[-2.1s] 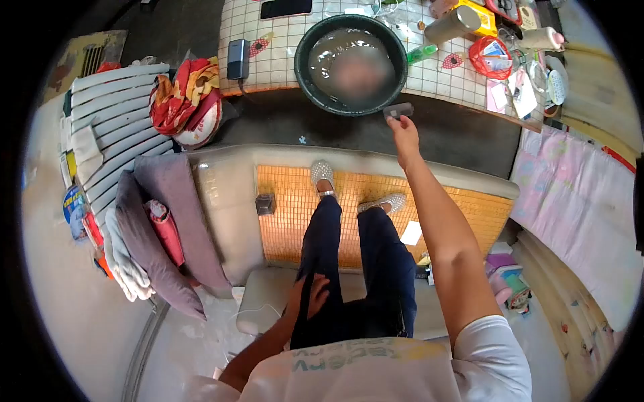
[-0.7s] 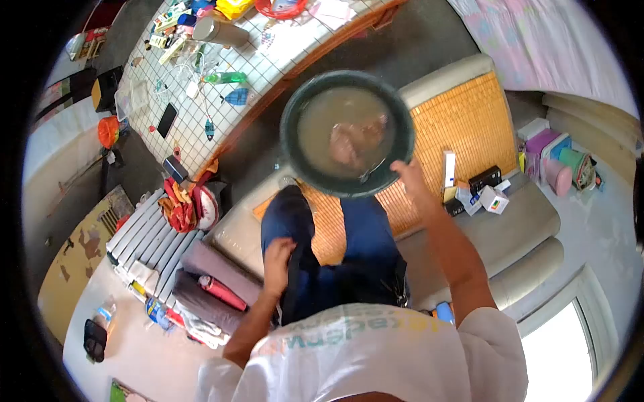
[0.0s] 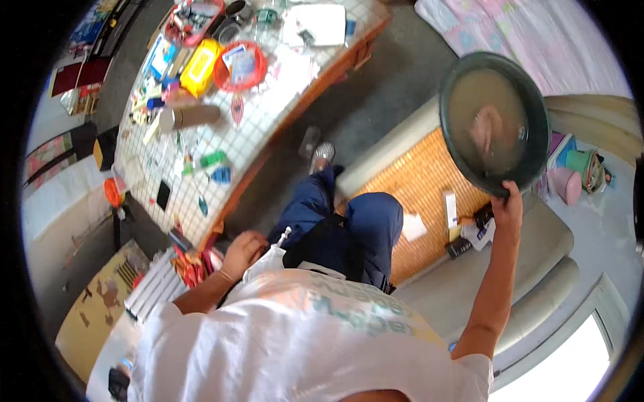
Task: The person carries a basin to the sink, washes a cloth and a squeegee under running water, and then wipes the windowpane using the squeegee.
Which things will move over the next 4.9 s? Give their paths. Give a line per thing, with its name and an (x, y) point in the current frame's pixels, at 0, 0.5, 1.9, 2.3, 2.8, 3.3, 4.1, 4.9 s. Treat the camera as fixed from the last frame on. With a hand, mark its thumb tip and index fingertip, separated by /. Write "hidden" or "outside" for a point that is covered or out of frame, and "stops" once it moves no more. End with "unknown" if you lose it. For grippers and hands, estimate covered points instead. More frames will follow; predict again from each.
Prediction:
dark green plastic basin: (494, 124) (507, 33) hidden hidden hidden hidden hidden hidden
pink cloth: (486, 129) (499, 39) hidden hidden hidden hidden hidden hidden
left hand: (262, 251)/(264, 245) (278, 72)/(280, 65) outside outside outside unknown
right hand: (506, 181)/(504, 174) (519, 106)/(519, 104) unknown

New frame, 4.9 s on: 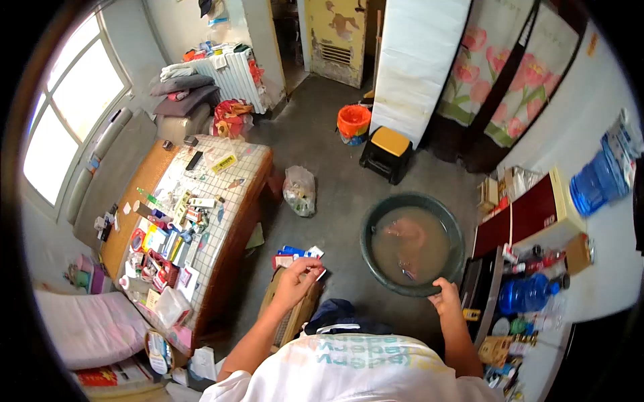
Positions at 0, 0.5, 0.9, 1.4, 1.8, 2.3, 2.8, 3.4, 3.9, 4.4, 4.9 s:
dark green plastic basin: (413, 244) (389, 143) (343, 83) (322, 53) (310, 39) (308, 34) (311, 23) (309, 27) (316, 21) (319, 19) (303, 19)
pink cloth: (406, 233) (379, 137) (335, 81) (318, 52) (308, 37) (304, 32) (308, 22) (307, 26) (314, 20) (316, 18) (301, 19)
small dark squeegee: (406, 269) (391, 165) (356, 104) (327, 61) (316, 43) (314, 38) (317, 27) hidden hidden hidden (308, 20)
left hand: (316, 273)/(319, 266) (330, 146)/(329, 143) (319, 78)/(317, 91) (310, 62)/(310, 63) (298, 44)/(298, 46) (294, 37)/(296, 39) (301, 25)/(302, 28) (298, 29)/(300, 31) (312, 22)/(312, 24) (315, 20)/(315, 21) (298, 22)/(298, 23)
right hand: (436, 283)/(439, 277) (416, 166)/(419, 166) (367, 97)/(371, 102) (341, 56)/(340, 59) (334, 39)/(332, 48) (345, 28)/(343, 30) (358, 0)/(357, 3) outside outside outside (368, 32)/(370, 32)

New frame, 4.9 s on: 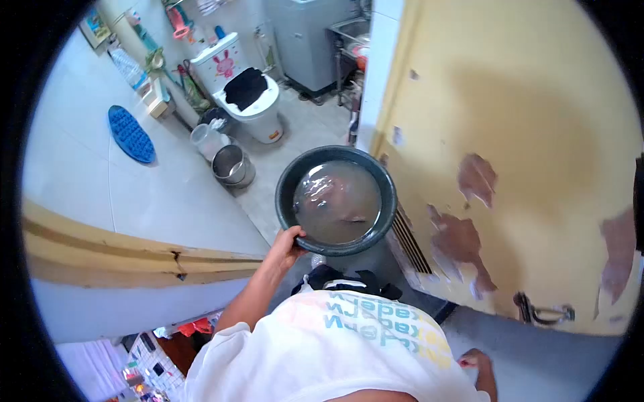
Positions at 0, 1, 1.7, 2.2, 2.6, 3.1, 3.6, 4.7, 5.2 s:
dark green plastic basin: (336, 200) (292, 88) (317, 40) (347, 31) (361, 32) (367, 28) (368, 20) (366, 53) (366, 53)
pink cloth: (328, 193) (285, 63) (308, 19) (352, 14) (365, 23) (371, 32) (380, 30) (373, 11) (374, 14)
small dark squeegee: (353, 218) hidden (322, 26) hidden hidden hidden hidden hidden hidden
left hand: (302, 230)/(303, 230) (268, 82)/(270, 84) (293, 26)/(294, 28) (332, 14)/(332, 15) (349, 13)/(349, 14) (357, 10)/(361, 4) (354, 6)/outside (375, 6)/(377, 4) (373, 6)/(375, 6)
right hand: (462, 361)/(464, 364) (322, 70)/(320, 70) (320, 22)/(321, 21) (347, 16)/(360, 16) (359, 26)/(372, 26) (371, 34)/(371, 36) (386, 28)/(384, 29) (380, 10)/(378, 12) (378, 13)/(376, 14)

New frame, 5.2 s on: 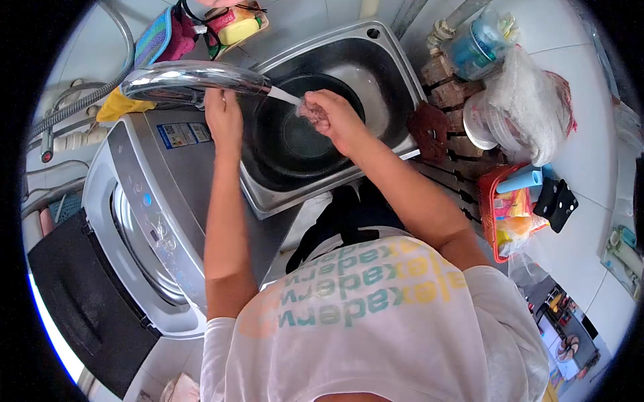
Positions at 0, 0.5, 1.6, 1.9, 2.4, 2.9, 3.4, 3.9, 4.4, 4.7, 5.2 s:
pink cloth: (310, 112) (325, 108) (309, 107) (307, 119) (316, 124) (312, 114) (308, 111) (304, 105) (318, 111) (319, 109) (335, 97)
left hand: (230, 90)/(226, 81) (302, 108)/(320, 104) (297, 100)/(313, 100) (294, 109)/(311, 107) (304, 104)/(323, 104) (306, 97)/(325, 98) (297, 94)/(310, 97) (309, 103)/(318, 98) (314, 96)/(326, 94) (316, 101)/(328, 97) (301, 105)/(312, 107)
right hand: (311, 96)/(312, 104) (297, 132)/(306, 133) (308, 110)/(314, 101) (306, 129)/(308, 124) (312, 108)/(321, 108) (315, 97)/(321, 101) (300, 112)/(310, 111) (311, 98)/(311, 89) (316, 93)/(317, 86) (324, 96)/(322, 91) (337, 84)/(333, 80)

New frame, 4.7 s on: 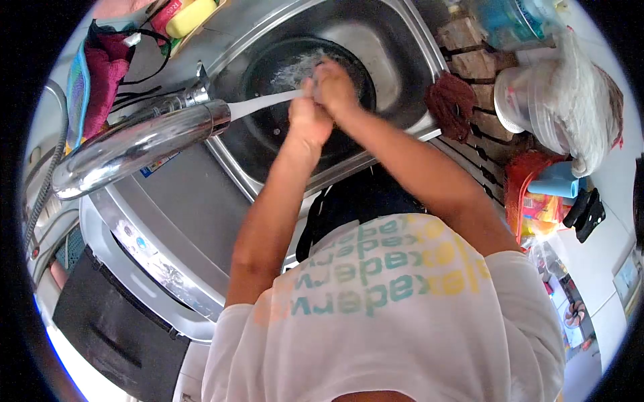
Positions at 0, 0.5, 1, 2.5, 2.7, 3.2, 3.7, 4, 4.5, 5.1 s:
pink cloth: (314, 88) (332, 77) (311, 116) (316, 73) (307, 118) (305, 96) (296, 90) (305, 89) (292, 78) (331, 80)
left hand: (309, 80)/(323, 72) (290, 88)/(305, 86) (306, 95)/(325, 89) (292, 85)/(317, 89) (290, 79)/(323, 74) (307, 83)/(319, 84) (292, 82)/(310, 78) (303, 83)/(322, 76) (288, 81)/(306, 72) (289, 88)/(288, 82)
right hand: (318, 72)/(315, 65) (333, 60)/(327, 55) (292, 103)/(308, 105) (306, 92)/(319, 76) (294, 132)/(308, 116) (304, 85)/(315, 82) (295, 93)/(300, 76) (308, 80)/(314, 67) (308, 76)/(308, 61) (359, 30)/(339, 32)

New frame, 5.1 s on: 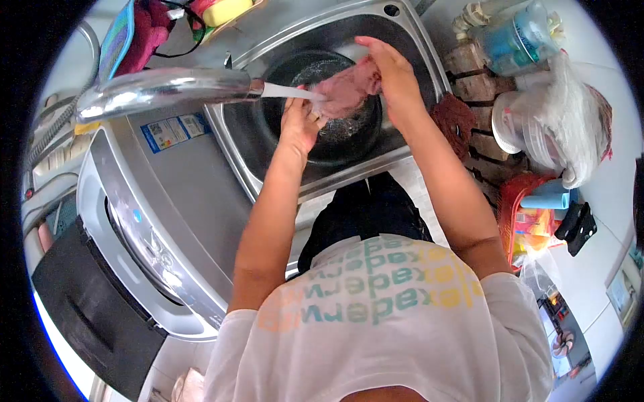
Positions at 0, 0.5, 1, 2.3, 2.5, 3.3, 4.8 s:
dark green plastic basin: (321, 108) (321, 108) (329, 110) (348, 94) (350, 94) (366, 89) (344, 95)
pink cloth: (345, 88) (319, 99) (310, 99) (275, 100) (272, 104) (245, 124) (308, 102)
small dark squeegee: hidden hidden hidden hidden (286, 126) (268, 146) hidden
left hand: (304, 93)/(304, 88) (332, 104)/(323, 80) (309, 110)/(304, 86) (280, 107)/(271, 87) (274, 111)/(264, 89) (250, 130)/(238, 115) (312, 82)/(325, 80)
right hand: (377, 44)/(359, 45) (337, 66)/(315, 69) (370, 107)/(383, 104) (390, 73)/(396, 57) (392, 83)/(399, 72) (411, 69)/(417, 61) (309, 90)/(314, 89)

